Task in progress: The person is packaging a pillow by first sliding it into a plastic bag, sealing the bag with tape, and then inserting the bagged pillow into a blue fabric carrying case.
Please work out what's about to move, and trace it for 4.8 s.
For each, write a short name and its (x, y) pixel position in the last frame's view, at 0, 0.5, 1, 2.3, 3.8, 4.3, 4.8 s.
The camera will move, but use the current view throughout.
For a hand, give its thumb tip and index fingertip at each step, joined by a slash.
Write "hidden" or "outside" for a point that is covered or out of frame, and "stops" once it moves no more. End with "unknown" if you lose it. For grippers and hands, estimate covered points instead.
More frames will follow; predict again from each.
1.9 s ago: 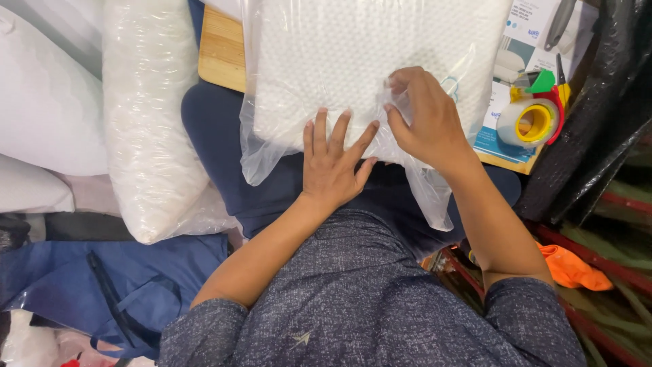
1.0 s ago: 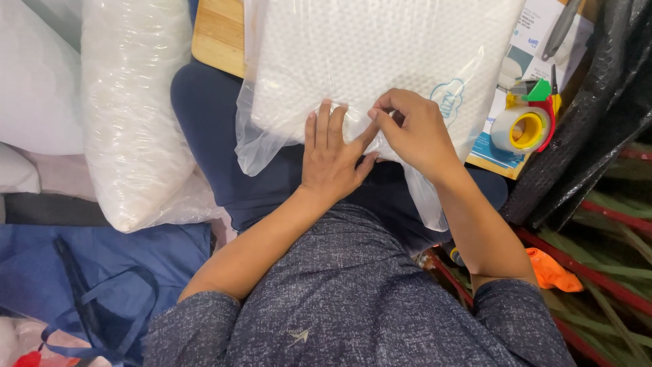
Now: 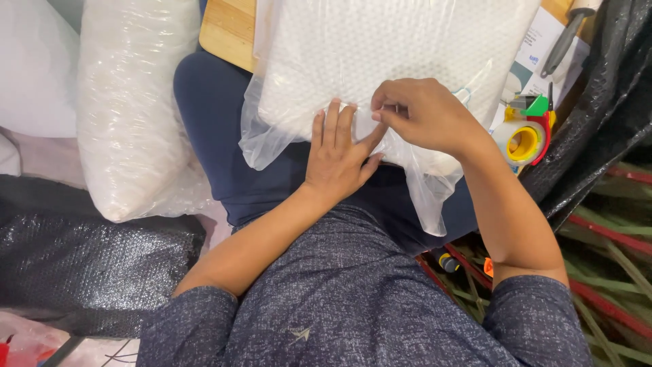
white pillow in clear plastic bag: (395, 56) (395, 56) (396, 54) (396, 54) (394, 50) (401, 40) (408, 38)
left hand: (382, 154)/(384, 122) (382, 154)/(382, 123) (382, 154)/(380, 126) (382, 153)/(377, 129) (385, 157)/(378, 131) (379, 157)/(381, 128) (367, 157)/(373, 114)
right hand: (384, 112)/(376, 111) (377, 117)/(369, 116) (374, 113)/(364, 110) (373, 116)/(366, 106) (364, 166)/(364, 114) (374, 160)/(376, 120) (386, 169)/(390, 120)

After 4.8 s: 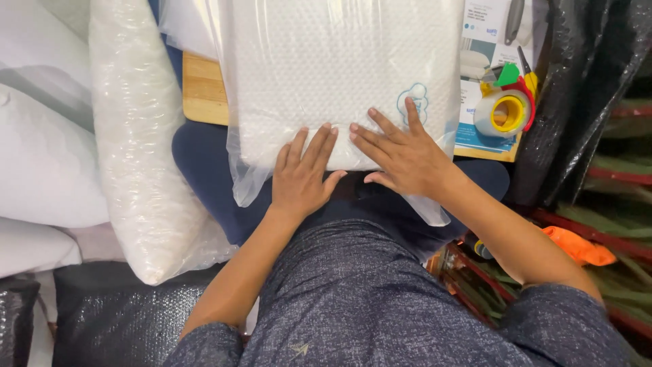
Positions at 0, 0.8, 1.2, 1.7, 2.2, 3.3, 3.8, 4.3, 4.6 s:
white pillow in clear plastic bag: (346, 61) (346, 61) (343, 59) (344, 41) (347, 14) (310, 6) outside outside outside
left hand: (344, 172)/(334, 133) (256, 202)/(252, 193) (205, 152)/(210, 154) (217, 125)/(214, 126) (220, 119)/(233, 117) (190, 121)/(98, 29) outside outside outside
right hand: (360, 179)/(349, 134) (456, 200)/(463, 179) (455, 156)/(443, 160) (438, 159)/(440, 147) (449, 132)/(437, 115) (434, 92)/(450, 70) (313, 17)/outside unknown

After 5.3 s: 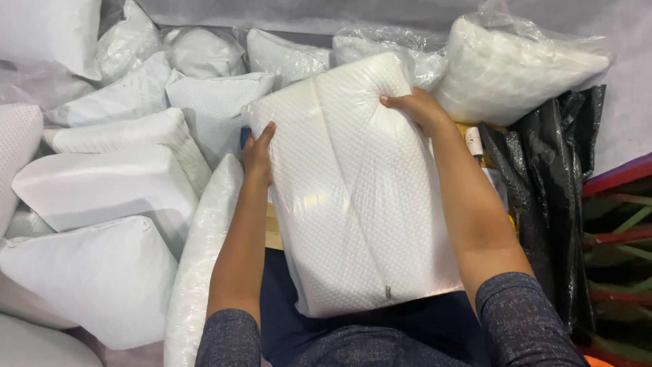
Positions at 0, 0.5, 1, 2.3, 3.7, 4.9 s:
white pillow in clear plastic bag: (351, 189) (357, 201) (368, 195) (376, 196) stops
blue fabric carrying case with clear window: (246, 138) (246, 138) (246, 138) (250, 166) (240, 170) (172, 178)
left hand: (277, 116)/(259, 123) (299, 156)/(275, 145) (316, 182)/(296, 163) (244, 209)/(244, 217) (222, 172)/(222, 172) (103, 234)/(78, 246)
right hand: (379, 99)/(395, 91) (400, 138)/(419, 127) (364, 200)/(367, 177) (305, 202)/(309, 193) (246, 163)/(239, 151) (160, 171)/(152, 149)

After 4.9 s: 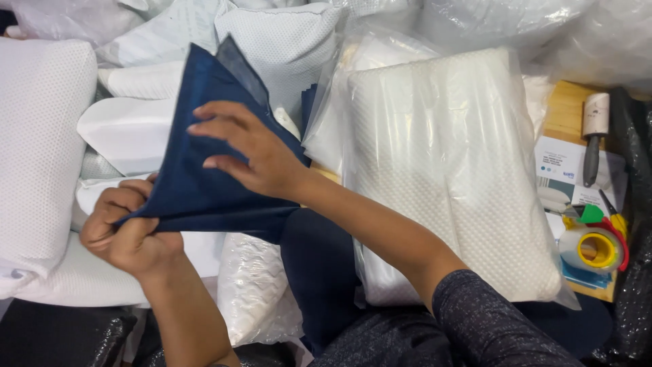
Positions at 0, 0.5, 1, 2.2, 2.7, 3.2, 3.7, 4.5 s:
blue fabric carrying case with clear window: (224, 153) (175, 154) (233, 120) (254, 206) (255, 208) (294, 194) (298, 176) (322, 168)
left hand: (155, 225)/(132, 236) (15, 202)/outside (115, 206)/(66, 187) (196, 220)/(203, 197) (190, 193)/(199, 179) (220, 236)/(204, 229) (355, 218)/(355, 194) (359, 276)/(345, 244)
right hand: (212, 158)/(202, 132) (289, 180)/(297, 136) (404, 125)/(418, 111) (324, 246)/(333, 214) (396, 225)/(425, 210) (369, 242)/(376, 228) (394, 257)/(395, 265) (399, 135)/(406, 115)

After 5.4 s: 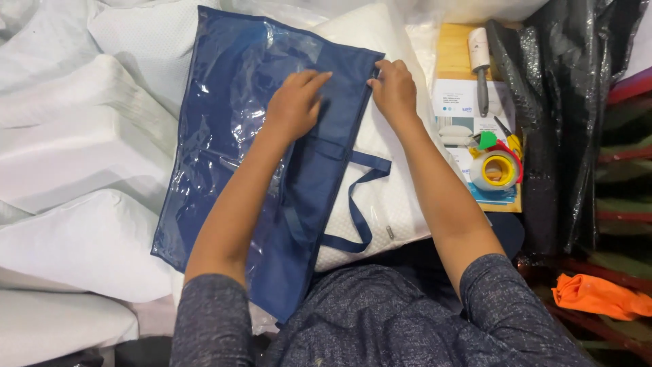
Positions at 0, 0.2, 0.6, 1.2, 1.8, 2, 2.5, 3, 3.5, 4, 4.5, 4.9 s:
blue fabric carrying case with clear window: (265, 158) (263, 152) (266, 146) (264, 147) (271, 124) (273, 126) (268, 122) (269, 124) (264, 120) (242, 136) (244, 151) (230, 140)
left hand: (317, 98)/(329, 74) (349, 71)/(364, 56) (363, 70)/(373, 60) (349, 64)/(353, 38) (350, 76)/(362, 69) (352, 74)/(362, 70) (338, 85)/(341, 74) (358, 133)/(341, 110) (338, 149)/(333, 131) (207, 168)/(213, 159) (308, 185)/(274, 141) (252, 148)/(251, 139)
right hand: (371, 80)/(376, 65) (375, 81)/(374, 72) (379, 75)/(378, 75) (358, 145)/(354, 148) (368, 83)/(362, 82) (372, 104)/(365, 108) (366, 167)/(367, 169) (368, 197)/(370, 201) (368, 188)/(369, 178) (309, 173)/(312, 162) (375, 121)/(383, 110) (390, 102)/(423, 94)

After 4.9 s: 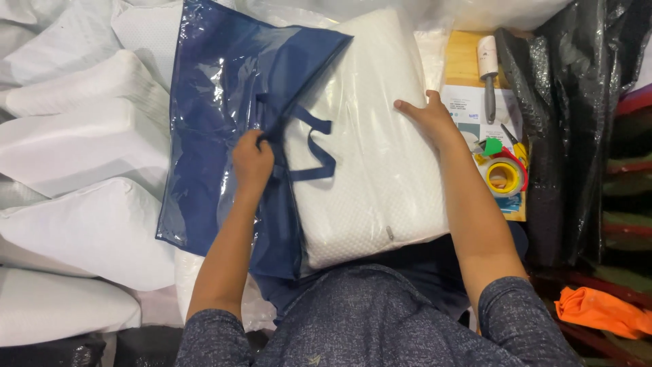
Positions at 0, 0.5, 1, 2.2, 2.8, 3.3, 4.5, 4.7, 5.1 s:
blue fabric carrying case with clear window: (239, 133) (210, 124) (228, 137) (133, 143) (157, 146) (152, 111) (184, 91) (184, 92) (193, 95)
left hand: (260, 141)/(259, 133) (202, 95)/(192, 86) (268, 129)/(274, 126) (18, 175)/(20, 156) (111, 125)/(112, 117) (185, 110)/(196, 96) (239, 86)/(253, 55) (246, 101)/(265, 74) (267, 89)/(260, 57)
right hand: (396, 101)/(430, 95) (392, 112)/(423, 102) (301, 97)/(314, 90) (214, 53)/(220, 51) (242, 54)/(234, 61) (220, 12)/(221, 20) (276, 28)/(302, 34) (279, 31)/(294, 45) (386, 10)/outside

